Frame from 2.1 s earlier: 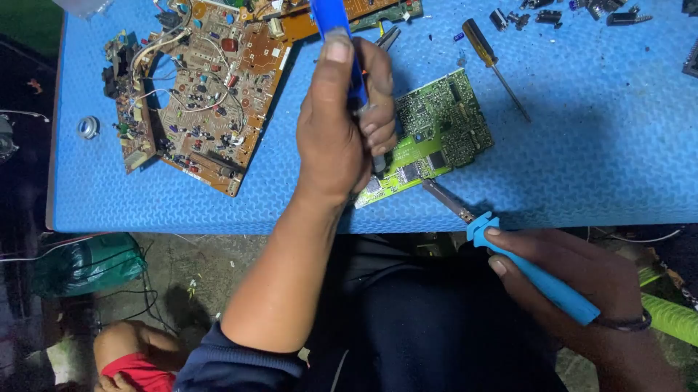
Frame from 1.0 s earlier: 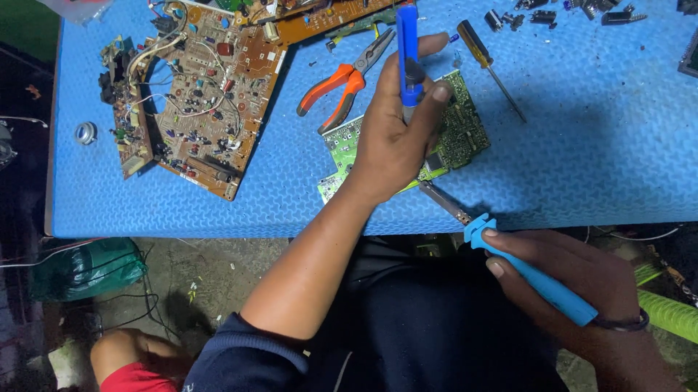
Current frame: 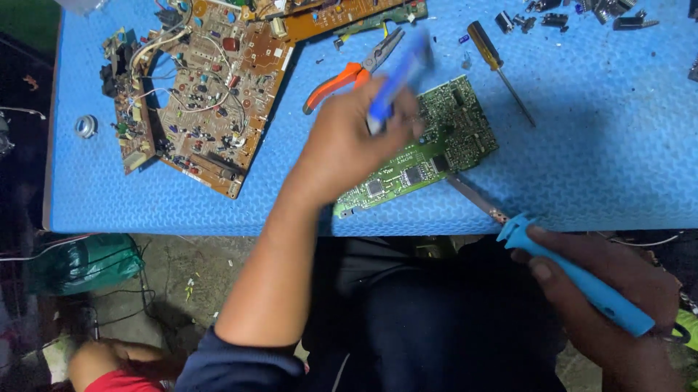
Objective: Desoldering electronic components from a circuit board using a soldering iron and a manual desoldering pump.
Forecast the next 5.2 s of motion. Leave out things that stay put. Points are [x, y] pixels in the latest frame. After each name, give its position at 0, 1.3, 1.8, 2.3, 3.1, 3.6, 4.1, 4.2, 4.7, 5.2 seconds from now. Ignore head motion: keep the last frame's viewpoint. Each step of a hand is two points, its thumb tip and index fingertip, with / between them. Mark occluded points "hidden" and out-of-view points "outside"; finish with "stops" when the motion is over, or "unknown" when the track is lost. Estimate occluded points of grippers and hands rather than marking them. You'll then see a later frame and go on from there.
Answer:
blue soldering iron: [542, 250] hidden outside outside hidden hidden hidden hidden hidden hidden
blue and silver desoldering pump: [378, 115] [387, 187] [396, 185] [386, 189] [375, 169] [358, 112] [347, 95] [349, 99] [358, 98] [342, 89]
small screwdriver: [499, 72] [499, 72] [499, 72] [499, 72] [508, 72] [616, 87] [539, 131] [506, 140] hidden hidden
left hand: [414, 126]/[410, 114] [414, 191]/[408, 174] [426, 192]/[417, 169] [419, 199]/[413, 171] [410, 176]/[404, 153] [381, 114]/[379, 82] [384, 107]/[372, 58] [374, 112]/[370, 68] [365, 102]/[358, 82] [406, 182]/[397, 139]

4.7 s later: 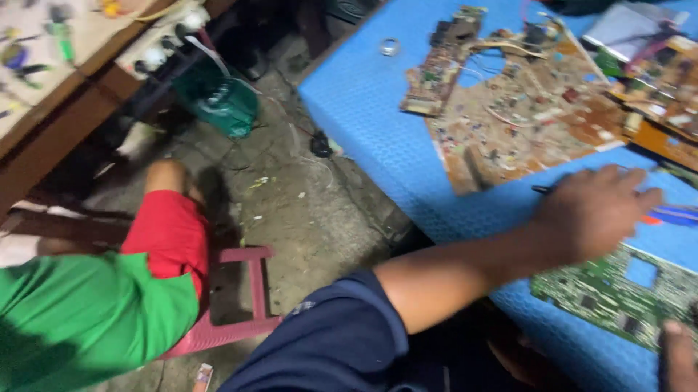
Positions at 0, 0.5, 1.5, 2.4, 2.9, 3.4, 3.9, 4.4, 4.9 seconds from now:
blue and silver desoldering pump: [633, 209] [621, 190] stops
small green circuit board: [633, 294] [652, 305] [653, 291] [651, 288] [653, 290] [648, 287] stops
left hand: [631, 216]/[648, 200] [649, 314]/[682, 281] [654, 338]/[678, 290] [659, 336]/[676, 289] [651, 349]/[672, 291] [635, 334]/[666, 286] [630, 331]/[658, 284] [629, 329]/[655, 286] [622, 332]/[655, 287]
right hand: [647, 305]/[668, 283] outside [656, 388]/[645, 341] [641, 380]/[639, 334] [655, 381]/[640, 337] [663, 380]/[640, 331] [656, 382]/[638, 327] [664, 375]/[641, 328] [663, 380]/[647, 332]

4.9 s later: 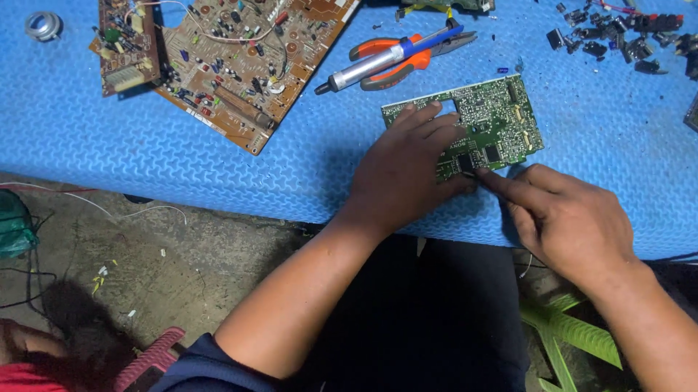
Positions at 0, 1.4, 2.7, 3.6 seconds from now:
small green circuit board: [464, 131] [457, 129] [480, 135] [469, 137]
left hand: [469, 188]/[466, 133] [466, 190]/[462, 131] [480, 187]/[477, 142] [478, 179]/[478, 157]
right hand: [514, 204]/[484, 173] [500, 209]/[478, 179] [520, 231]/[503, 183] [518, 116]/[537, 98]

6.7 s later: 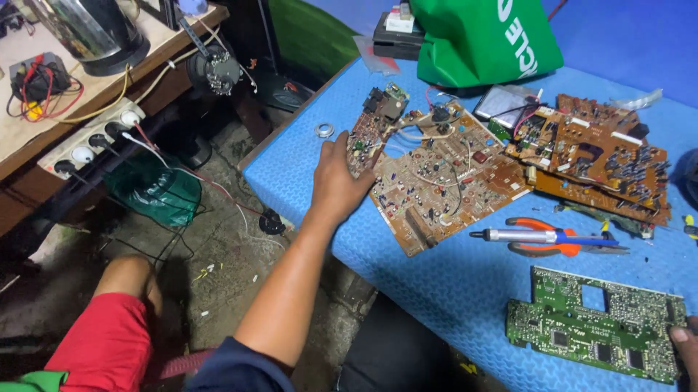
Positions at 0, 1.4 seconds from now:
narrow brown circuit board with green underside: [374, 131] [455, 159]
left hand: [374, 171]/[347, 131] [408, 219]/[401, 162]
right hand: [676, 325]/[680, 312] [675, 332]/[691, 322]

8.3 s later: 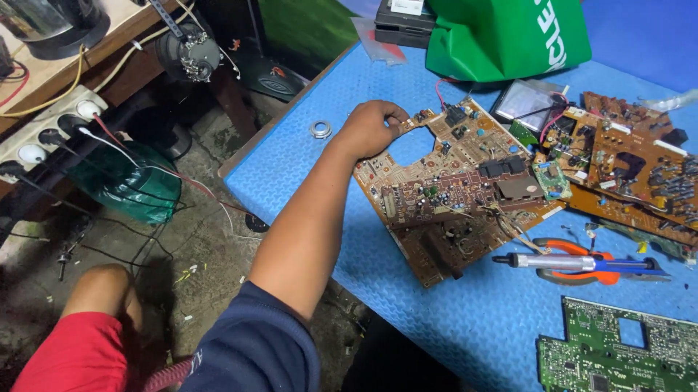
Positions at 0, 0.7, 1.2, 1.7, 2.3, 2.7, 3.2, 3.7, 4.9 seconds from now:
small screwdriver: hidden [652, 216] [532, 172] [547, 182] [633, 113] [559, 164] [578, 250] [535, 252] outside
large brown circuit board with green underside: [453, 187] [450, 189] [438, 192] [438, 180] [386, 103] [368, 59] [390, 6] [383, 2] [696, 336]
narrow brown circuit board with green underside: [471, 191] [471, 191] [471, 197] [504, 185] [576, 139] [530, 166] [509, 180] stops
left hand: [399, 128]/[405, 120] [397, 119]/[409, 121] [404, 126]/[407, 117] [398, 122]/[411, 107] [327, 44]/[356, 10] outside outside outside outside

